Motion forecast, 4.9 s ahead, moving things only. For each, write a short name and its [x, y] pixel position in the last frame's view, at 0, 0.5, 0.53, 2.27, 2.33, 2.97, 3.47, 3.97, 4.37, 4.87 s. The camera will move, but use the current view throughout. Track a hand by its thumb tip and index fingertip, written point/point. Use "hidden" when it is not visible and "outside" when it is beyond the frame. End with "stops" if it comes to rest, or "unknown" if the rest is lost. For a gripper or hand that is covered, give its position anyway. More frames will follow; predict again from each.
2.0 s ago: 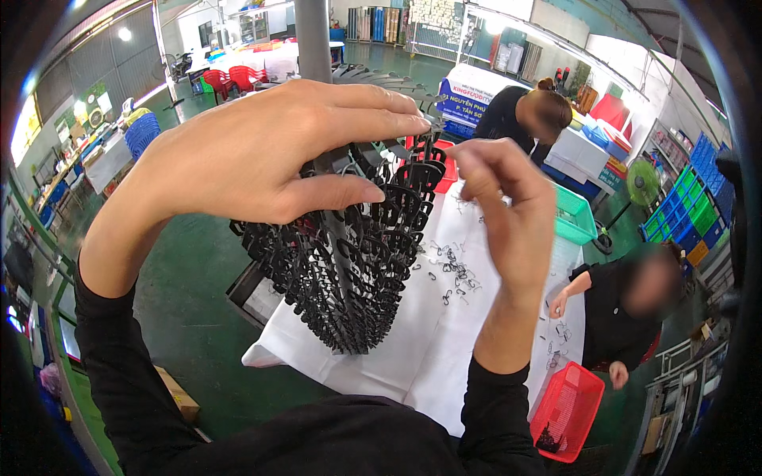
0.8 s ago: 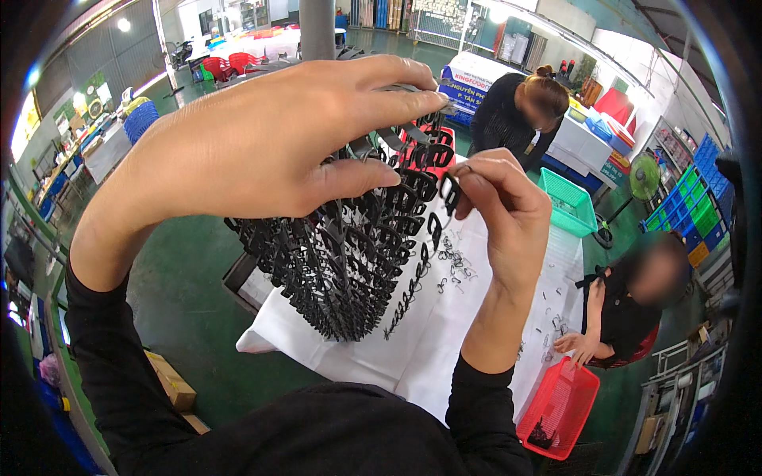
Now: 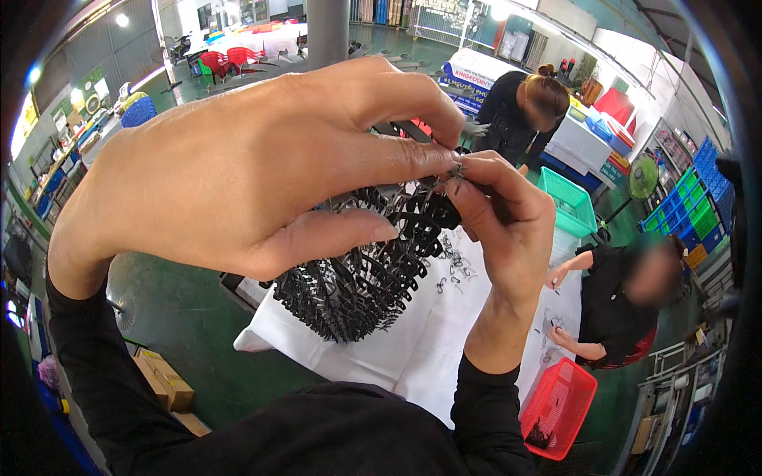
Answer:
tall metal spoked hanging rack: [339, 244] [333, 239] [333, 241] [347, 270] [339, 266] [306, 272] [319, 254] [326, 247] [322, 232] [340, 245]
strings of black buckles: [419, 256] [420, 256] [419, 257] [436, 347] stops
strings of black buckles: hidden hidden hidden hidden hidden [395, 259] [416, 269] [411, 256] [417, 250] [457, 282]
left hand: [346, 236]/[442, 168] [325, 198]/[422, 153] [328, 197]/[424, 153] [284, 170]/[340, 101] [294, 173]/[352, 99] [320, 202]/[416, 145] [341, 184]/[429, 128] [350, 199]/[427, 138] [347, 182]/[434, 142] [308, 142]/[366, 95]
right hand: [444, 187]/[444, 174] [449, 179]/[453, 165] [451, 179]/[455, 165] [475, 310]/[481, 299] [483, 290]/[490, 277] [423, 164]/[409, 150] [466, 167]/[454, 159] [433, 160]/[427, 142] [449, 164]/[445, 147] [528, 215]/[524, 202]

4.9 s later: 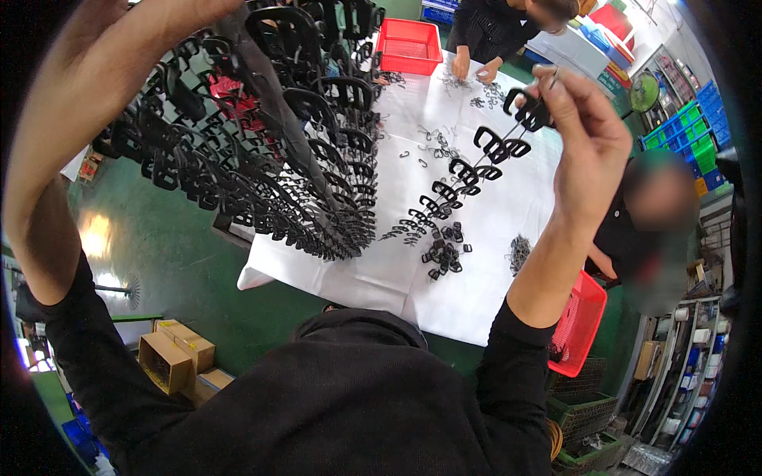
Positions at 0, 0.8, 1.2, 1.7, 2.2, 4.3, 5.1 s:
tall metal spoked hanging rack: [292, 137] [231, 156] [245, 135] [262, 150] [247, 138] hidden [276, 141]
strings of black buckles: hidden [362, 150] [392, 124] [411, 138] [414, 147] hidden hidden
pile of small wire hooks: [438, 145] [438, 145] [438, 145] [438, 145] [438, 145] [438, 145] [460, 141]
left hand: [221, 10]/outside [255, 41]/outside [258, 21]/outside [288, 30]/outside [271, 46]/outside unknown
right hand: [548, 91]/[541, 77] [450, 45]/[436, 20] outside [435, 1]/outside outside [478, 228]/[479, 221] [428, 191]/[455, 177]

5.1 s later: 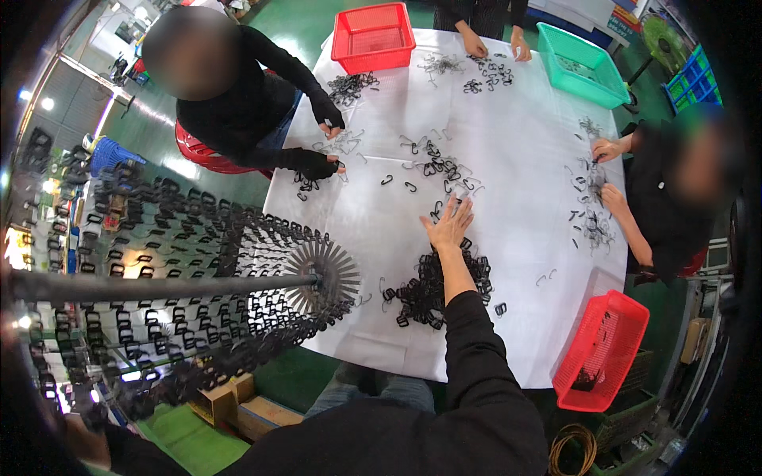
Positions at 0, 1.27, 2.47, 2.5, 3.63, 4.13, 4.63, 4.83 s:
tall metal spoked hanging rack: [167, 289] [203, 283] hidden hidden hidden hidden [95, 444] [82, 438]
pile of small wire hooks: [438, 167] [379, 148] stops
strings of black buckles: hidden hidden [113, 464] [115, 466] outside [247, 449] [450, 286] hidden
left hand: [91, 352]/[68, 303] [81, 309]/[67, 254] unknown
right hand: [425, 215]/[457, 193] [401, 212]/[412, 192] unknown

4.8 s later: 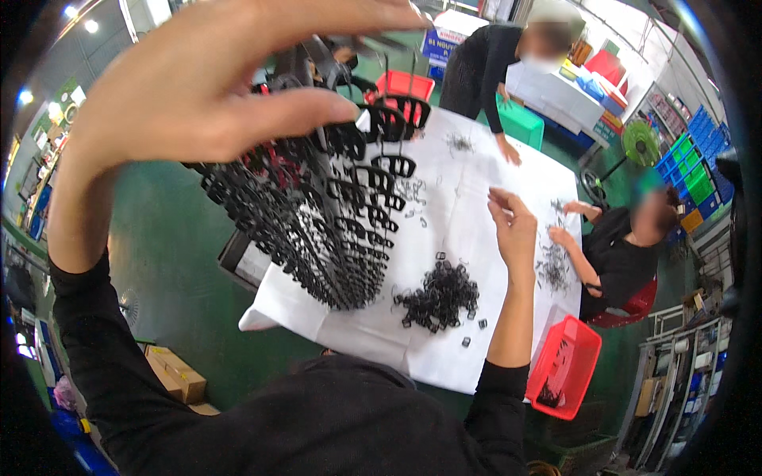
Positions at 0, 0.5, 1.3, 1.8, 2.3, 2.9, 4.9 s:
tall metal spoked hanging rack: [321, 190] [312, 199] [323, 196] [317, 188] [297, 191] [297, 198] hidden
strings of black buckles: [387, 200] [397, 201] [412, 203] [458, 240] hidden hidden hidden
strings of black buckles: hidden hidden hidden [385, 203] [385, 203] [390, 207] [492, 239]
left hand: [309, 80]/[408, 28] [324, 113]/[429, 55] [338, 122]/[439, 67] [336, 94]/[427, 35] [298, 107]/[400, 29] [333, 117]/[417, 62] unknown
right hand: [492, 204]/[491, 193] [433, 83]/[416, 74] [445, 95]/[432, 82] [557, 148]/[553, 137] [491, 211]/[491, 200] [432, 76]/[415, 72] [541, 186]/[535, 180]

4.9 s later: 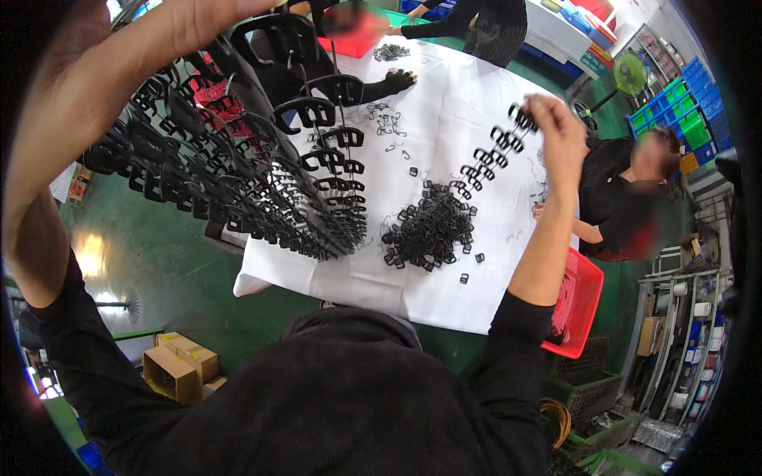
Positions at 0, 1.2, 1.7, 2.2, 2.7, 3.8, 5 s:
tall metal spoked hanging rack: hidden [195, 150] [201, 154] [180, 148] [193, 155] [205, 139] [179, 128]
strings of black buckles: hidden [392, 139] [359, 142] [445, 159] hidden hidden hidden
strings of black buckles: hidden hidden hidden [261, 137] [261, 137] [360, 138] [488, 164]
right hand: [533, 105]/[526, 100] outside [381, 5]/outside [548, 53]/[534, 43] [473, 114]/[467, 96] [423, 9]/outside [545, 104]/[541, 106]

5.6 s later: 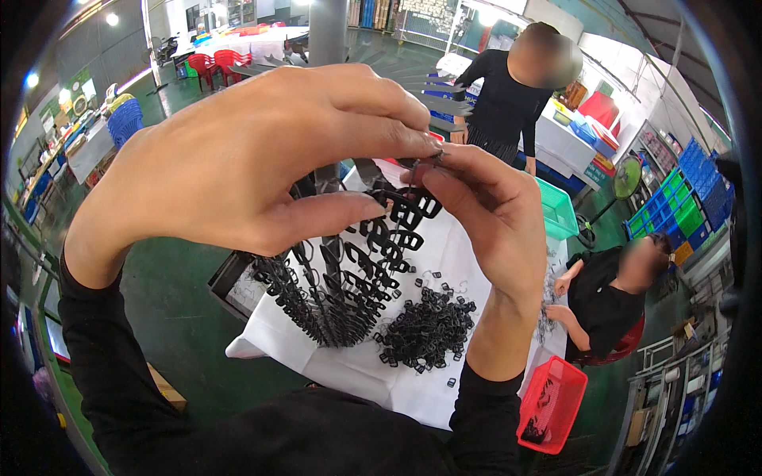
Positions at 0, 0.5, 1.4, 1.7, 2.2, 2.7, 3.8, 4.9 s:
tall metal spoked hanging rack: [330, 250] [327, 254] [336, 272] [343, 256] [351, 260] [326, 257] [318, 257] [319, 250]
strings of black buckles: [399, 259] [425, 282] [435, 292] [437, 286] [471, 287] hidden hidden hidden
strings of black buckles: hidden hidden hidden hidden [392, 272] [393, 265] [407, 277] [431, 275]
left hand: [342, 203]/[428, 150] [347, 191]/[436, 135] [390, 229]/[467, 189] [359, 189]/[444, 146] [316, 182]/[394, 112] [323, 202]/[420, 141] [347, 184]/[426, 124] [354, 192]/[425, 133]
right hand: [435, 179]/[420, 154] [470, 203]/[458, 192] [481, 202]/[476, 187] [508, 202]/[502, 190] [505, 242]/[502, 235] [434, 173]/[418, 154] [445, 196]/[432, 189] [496, 187]/[492, 177]

